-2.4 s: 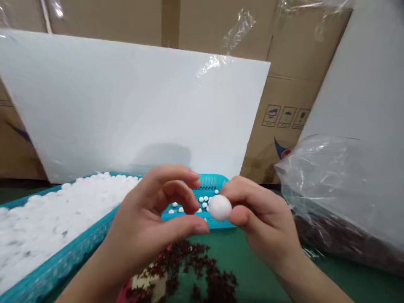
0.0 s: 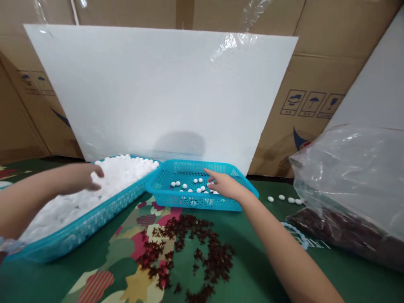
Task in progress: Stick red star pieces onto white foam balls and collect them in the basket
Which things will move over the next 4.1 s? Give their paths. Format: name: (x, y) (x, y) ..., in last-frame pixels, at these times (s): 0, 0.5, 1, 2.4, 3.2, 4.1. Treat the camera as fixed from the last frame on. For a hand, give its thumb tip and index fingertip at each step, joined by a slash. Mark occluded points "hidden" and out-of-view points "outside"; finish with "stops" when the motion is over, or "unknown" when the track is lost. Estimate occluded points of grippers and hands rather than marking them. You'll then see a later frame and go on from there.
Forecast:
white foam ball: hidden hidden (101, 146) (170, 175) (177, 206) (185, 209)
left hand: (107, 175)/(102, 181) (85, 198)/(72, 211) (105, 138)/(103, 133) (175, 186)/(167, 171) (183, 220)/(182, 193) unknown
right hand: (208, 184)/(202, 172) (189, 211)/(177, 214) (179, 242)/(179, 241) (231, 187)/(236, 180) unknown

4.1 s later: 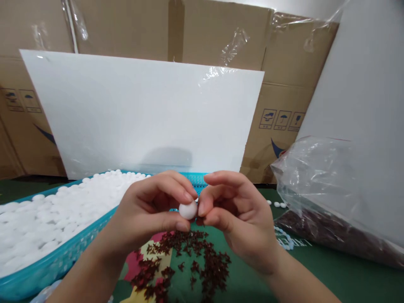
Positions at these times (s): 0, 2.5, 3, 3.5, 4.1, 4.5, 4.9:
white foam ball: (187, 210) hidden hidden hidden (213, 204) (217, 211) hidden
red star piece: (199, 220) hidden hidden (217, 207) (212, 220) hidden hidden

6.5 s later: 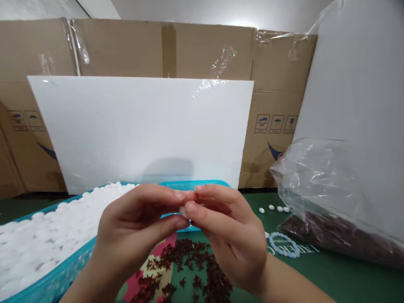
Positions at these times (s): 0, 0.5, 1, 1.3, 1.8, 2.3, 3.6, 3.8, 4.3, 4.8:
white foam ball: (185, 210) (192, 209) (192, 206) (192, 208) (192, 209) (192, 210) (172, 187) (138, 169) (140, 176) (137, 176)
red star piece: hidden hidden hidden (196, 218) hidden hidden (176, 195) (142, 176) hidden hidden
left hand: (179, 214)/(181, 202) (187, 214)/(187, 199) (184, 208)/(190, 200) (187, 213)/(192, 205) (184, 212)/(193, 206) (185, 212)/(196, 207) (169, 193)/(156, 170) (139, 175)/(134, 163) (147, 178)/(139, 170) (145, 180)/(130, 167)
right hand: (199, 220)/(177, 217) (204, 228)/(187, 219) (199, 217)/(190, 223) (204, 218)/(194, 230) (200, 222)/(190, 230) (201, 225)/(191, 227) (196, 197)/(195, 175) (199, 202)/(198, 200) (186, 217)/(188, 216) (183, 200)/(183, 201)

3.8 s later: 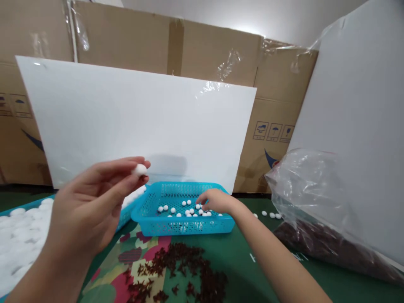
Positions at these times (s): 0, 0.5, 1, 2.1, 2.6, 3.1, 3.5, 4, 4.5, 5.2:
white foam ball: (140, 171) (140, 176) (136, 177) (167, 179) (166, 177) (164, 177) (166, 178) (164, 177) (172, 183) (166, 204)
red star piece: (144, 178) hidden hidden (168, 187) (167, 185) (164, 184) hidden hidden hidden hidden
left hand: (140, 176)/(137, 164) (147, 179)/(138, 171) (145, 182)/(129, 167) (170, 187)/(160, 169) (169, 186)/(159, 167) (166, 186)/(154, 165) (165, 186)/(159, 172) (165, 186)/(158, 171) (174, 191)/(172, 176) (174, 215)/(168, 204)
right hand: (196, 205)/(195, 203) (180, 219)/(182, 218) (179, 201)/(179, 203) (185, 181)/(185, 171) (183, 188)/(189, 179) (182, 191)/(192, 163) (186, 180)/(187, 163) (188, 187)/(186, 185) (177, 192)/(177, 194) (169, 205)/(179, 215)

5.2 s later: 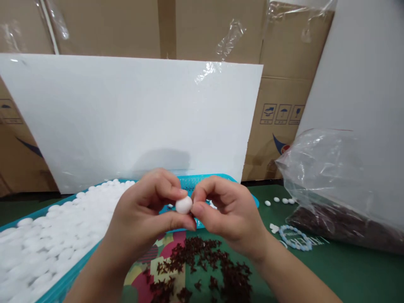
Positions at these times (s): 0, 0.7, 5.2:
white foam ball: (184, 205) (169, 200) (271, 213)
left hand: (194, 217)/(185, 205) (175, 213)/(166, 197) unknown
right hand: (187, 205)/(201, 217) (200, 206)/(204, 219) unknown

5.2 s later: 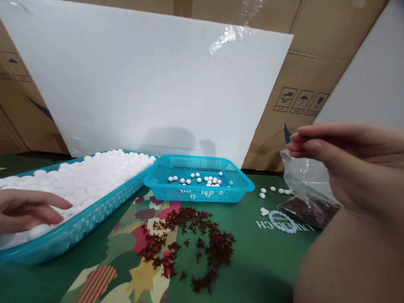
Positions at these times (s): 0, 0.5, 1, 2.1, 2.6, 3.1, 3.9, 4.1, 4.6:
white foam ball: hidden hidden (54, 187) (149, 194) (159, 192) (168, 191) (173, 177) (171, 172) (172, 169)
red star piece: hidden hidden hidden hidden hidden (179, 196) (186, 172) (179, 169) hidden

